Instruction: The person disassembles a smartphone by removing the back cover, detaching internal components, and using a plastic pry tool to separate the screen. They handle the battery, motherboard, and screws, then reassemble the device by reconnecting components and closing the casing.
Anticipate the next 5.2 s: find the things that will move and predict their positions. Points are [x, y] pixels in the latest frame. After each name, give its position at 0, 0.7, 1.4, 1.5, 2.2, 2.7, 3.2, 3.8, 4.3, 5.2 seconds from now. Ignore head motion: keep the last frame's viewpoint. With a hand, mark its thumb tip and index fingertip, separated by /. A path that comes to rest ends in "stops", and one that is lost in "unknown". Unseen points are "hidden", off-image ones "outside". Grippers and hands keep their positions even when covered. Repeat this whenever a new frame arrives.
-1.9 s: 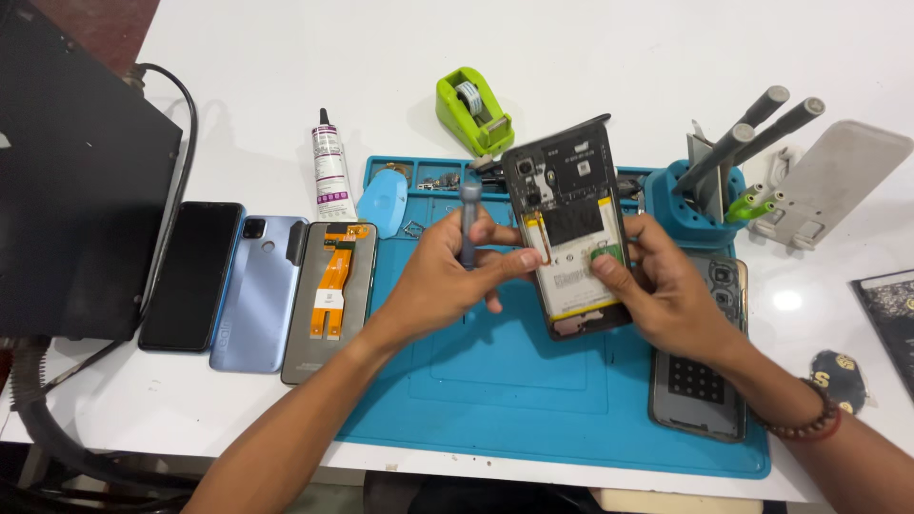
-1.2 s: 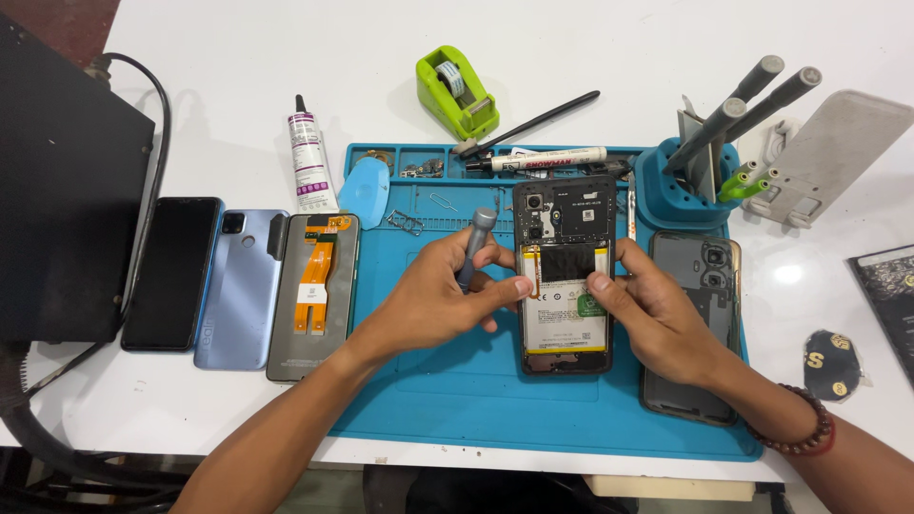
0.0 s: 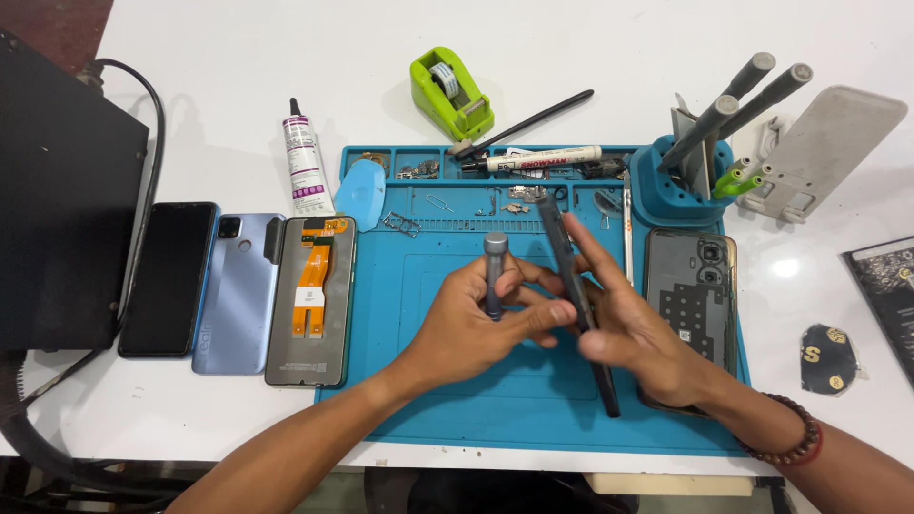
black smartphone without back cover: [578, 304] [596, 301] [593, 313] [595, 323] [608, 275] [600, 269] [597, 291] [607, 304] [606, 312] [602, 309]
silver-blue precision screwdriver: [494, 277] [497, 281] [472, 271] [477, 275] [461, 270] [429, 287] stops
thin wire ejector pin: [440, 203] [440, 203] [440, 203] [440, 203] [440, 203] hidden hidden [541, 241] [542, 258] [542, 264]
left hand: [559, 311]/[540, 296] [555, 314]/[535, 308] [552, 318]/[489, 294] [554, 329]/[495, 305] [462, 284]/[488, 255] [412, 212]/[442, 193] [424, 205]/[414, 198] [522, 247]/[527, 232] [534, 261]/[521, 245] [533, 258]/[536, 244]
right hand: [584, 340]/[577, 230] [637, 277]/[568, 280] [626, 262]/[583, 234] [608, 273]/[574, 243] [625, 242]/[617, 211] [611, 244]/[613, 200] [608, 260]/[603, 220] [621, 266]/[601, 236] [616, 270]/[591, 246] [606, 270]/[591, 233]

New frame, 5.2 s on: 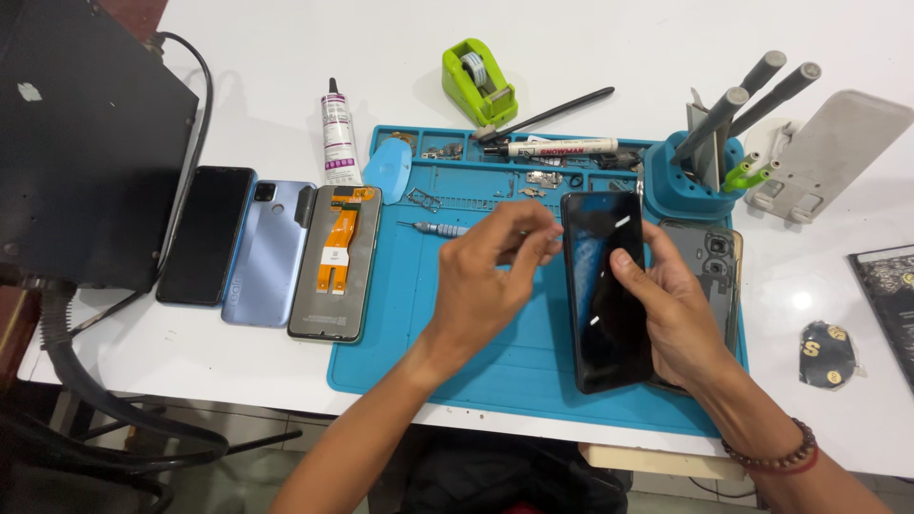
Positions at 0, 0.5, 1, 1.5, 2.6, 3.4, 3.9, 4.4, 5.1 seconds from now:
black smartphone without back cover: [608, 291] [617, 282] [605, 288] [601, 288] [631, 274] [636, 274] [634, 291] [627, 297] [622, 315]
silver-blue precision screwdriver: [447, 230] [447, 230] [447, 230] [447, 230] [447, 230] [474, 251] [525, 223] [533, 225] [529, 242]
thin wire ejector pin: [554, 236] [501, 207] [452, 181] stops
left hand: [546, 231]/[550, 217] [466, 179]/[460, 176] [554, 230]/[552, 233] [563, 240]/[538, 255] [474, 222]/[465, 228] [492, 254]/[464, 253] [543, 234]/[547, 215] [560, 237]/[569, 214] [556, 244]/[565, 230]
right hand: [614, 253]/[603, 221] [631, 254]/[626, 216] [617, 259]/[618, 220] [606, 269]/[618, 218] [649, 243]/[647, 212] [652, 240]/[641, 218] [644, 246]/[622, 224] [626, 263]/[621, 222] [619, 270]/[598, 248]

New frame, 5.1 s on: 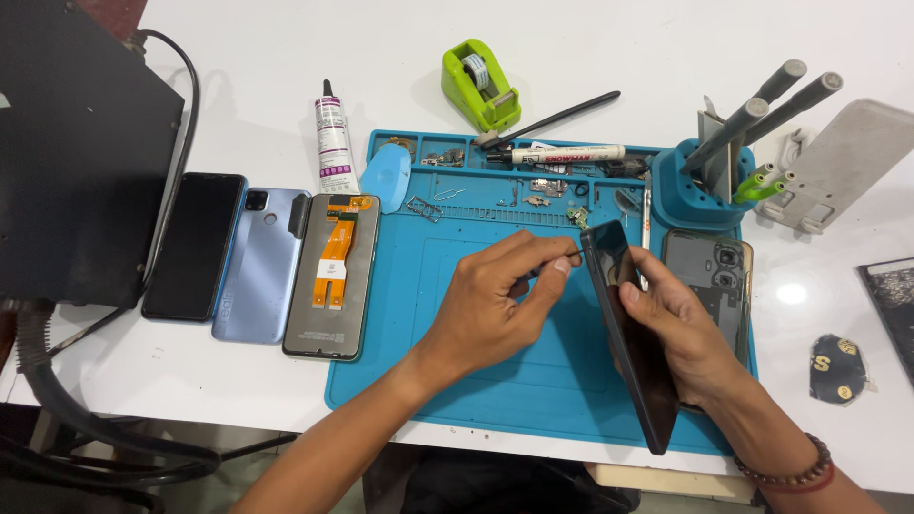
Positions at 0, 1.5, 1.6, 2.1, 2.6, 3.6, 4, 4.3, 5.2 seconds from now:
black smartphone without back cover: [630, 331] [622, 303] [622, 303] [622, 300] [623, 305] [796, 250] [719, 232] [606, 242] [541, 278]
silver-blue precision screwdriver: [540, 268] [438, 247] stops
black SIM card tray: hidden hidden hidden [563, 240] [553, 240] [621, 232] [628, 203] stops
left hand: [564, 263]/[573, 247] [562, 254]/[569, 249] [562, 252]/[569, 249] [562, 246]/[563, 245] [558, 245]/[560, 230] [610, 224]/[611, 219] [630, 203]/[638, 191] [591, 256]/[599, 236] [399, 179]/[371, 153]
right hand: [627, 286]/[603, 259] [606, 286]/[630, 233] [607, 286]/[633, 234] [607, 282]/[631, 230] [608, 280]/[632, 231] [807, 226]/[845, 192] [735, 207]/[769, 172] [639, 179]/[657, 167] [556, 202]/[549, 211]

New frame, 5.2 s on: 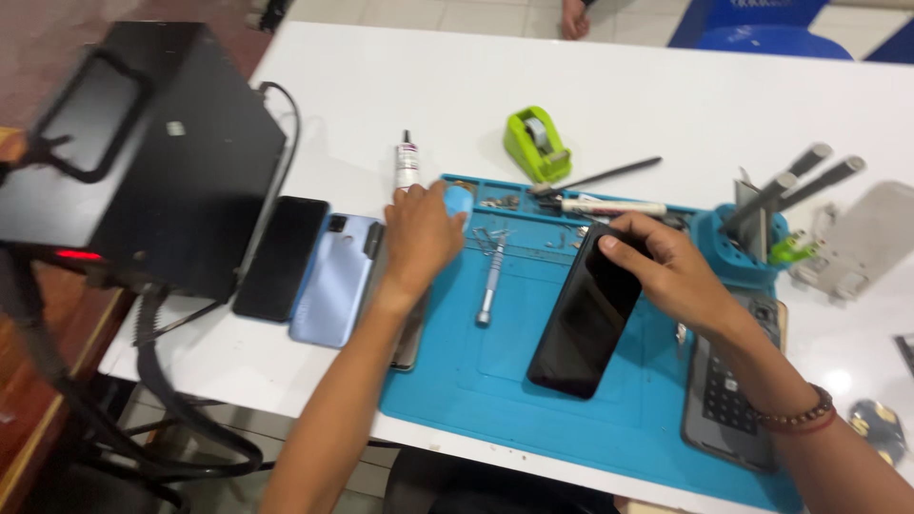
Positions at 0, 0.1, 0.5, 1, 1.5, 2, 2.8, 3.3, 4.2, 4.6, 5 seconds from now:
black smartphone without back cover: [587, 311] [573, 310] [586, 306] [626, 324] [633, 323] [644, 321] [657, 319] [655, 314] [646, 316] [655, 324] [646, 328]
light blue plastic pry tool: [457, 203] [454, 199] [452, 203] [484, 182] [625, 257] [636, 268] [673, 252] [645, 274] [572, 331] [575, 337] [557, 347]
left hand: [463, 214]/[441, 190] [463, 213]/[441, 185] [467, 213]/[436, 188] [504, 176]/[501, 170] [643, 262]/[639, 246] [652, 281]/[645, 256] [661, 283]/[655, 268] [629, 304]/[620, 294] [563, 347]/[557, 341] [566, 353]/[561, 341] [554, 359]/[551, 347]
right hand: [606, 244]/[598, 252] [584, 240]/[579, 249] [604, 242]/[592, 242] [692, 280]/[678, 269] [693, 281]/[682, 263] [688, 285]/[677, 275] [674, 284]/[685, 263] [676, 270]/[698, 266] [689, 259]/[703, 263] [706, 273]/[714, 276] [691, 292]/[709, 285]

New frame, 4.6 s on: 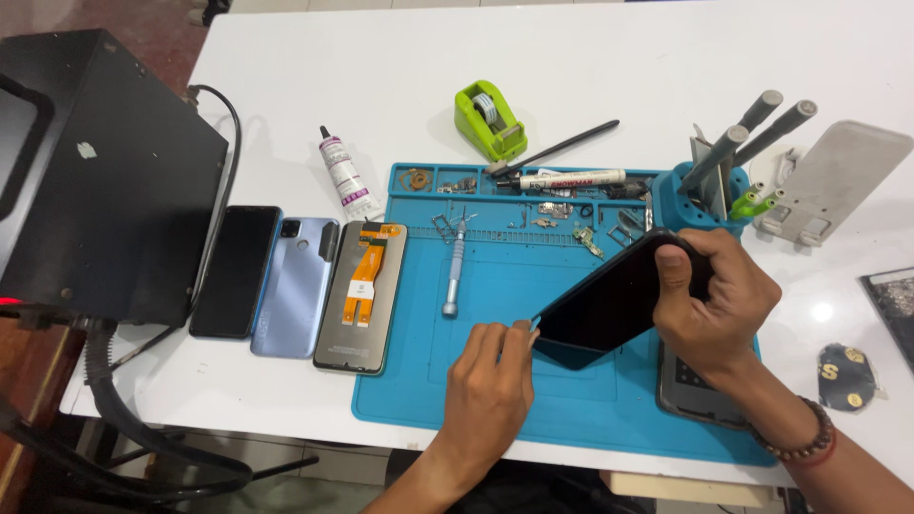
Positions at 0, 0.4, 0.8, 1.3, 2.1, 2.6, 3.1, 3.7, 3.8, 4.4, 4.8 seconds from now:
black smartphone without back cover: [617, 298] [608, 305] [620, 306] [629, 300] [574, 311] [542, 320] [535, 330] [555, 334] [558, 334] [574, 333] [572, 336]
light blue plastic pry tool: [534, 324] [518, 334] [507, 352] [512, 337] [497, 320] [524, 379] [516, 377] [496, 348] [493, 350] [512, 325] [507, 322]
left hand: [532, 338]/[526, 327] [522, 345]/[518, 333] [520, 342]/[516, 333] [528, 329]/[522, 323] [488, 317]/[494, 295] [520, 371]/[524, 346] [510, 370]/[518, 349] [511, 346]/[529, 329] [511, 343]/[529, 328] [507, 316]/[527, 302] [520, 321]/[517, 295]
right hand: [661, 242]/[671, 243] [648, 264]/[666, 253] [685, 255]/[690, 262] [703, 252]/[705, 258] [585, 336]/[603, 319] [556, 367]/[534, 268] [562, 389]/[501, 266] [599, 325]/[515, 281] [601, 325]/[520, 281] [616, 317]/[539, 281] [623, 349]/[548, 301]

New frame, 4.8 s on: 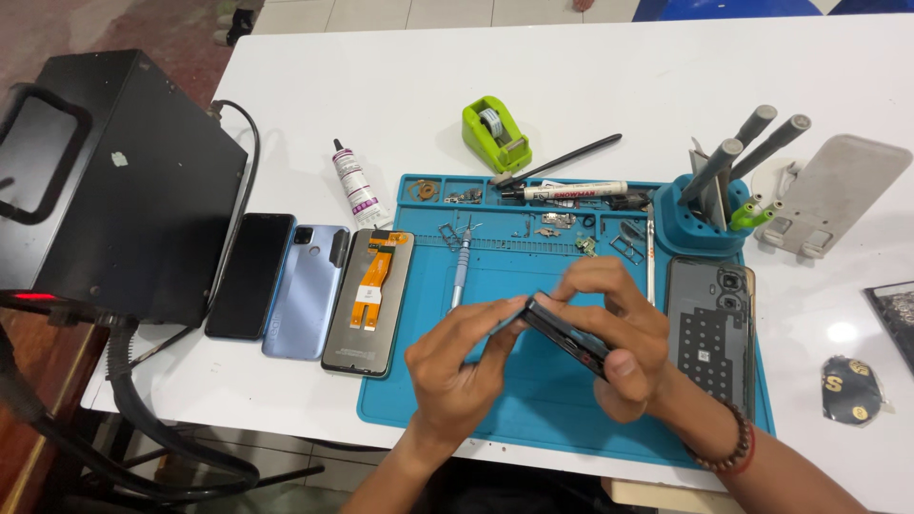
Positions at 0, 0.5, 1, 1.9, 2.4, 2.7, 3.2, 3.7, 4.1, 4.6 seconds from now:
black smartphone without back cover: [567, 337] [586, 336] [594, 346] [604, 316] [608, 296] [618, 295] [631, 291] [635, 287] [640, 288] [657, 294]
light blue plastic pry tool: [507, 323] [558, 374] [596, 402] [529, 320] [526, 305] [525, 296] [522, 281] [519, 277] hidden hidden
left hand: [520, 322]/[516, 297] [555, 371]/[553, 341] [589, 377]/[597, 364] [517, 330]/[526, 309] [510, 321]/[519, 291] [508, 316]/[515, 297] [524, 290]/[525, 270] [529, 283]/[528, 266] [541, 300]/[527, 268] [556, 300]/[539, 309]
right hand: [613, 348]/[546, 303] [593, 372]/[573, 322] [624, 332]/[616, 358] [683, 290]/[646, 321] [676, 253]/[638, 292] [721, 236]/[674, 285] [747, 234]/[696, 275] [751, 228]/[706, 271] [752, 224]/[710, 261] [771, 244]/[720, 256]

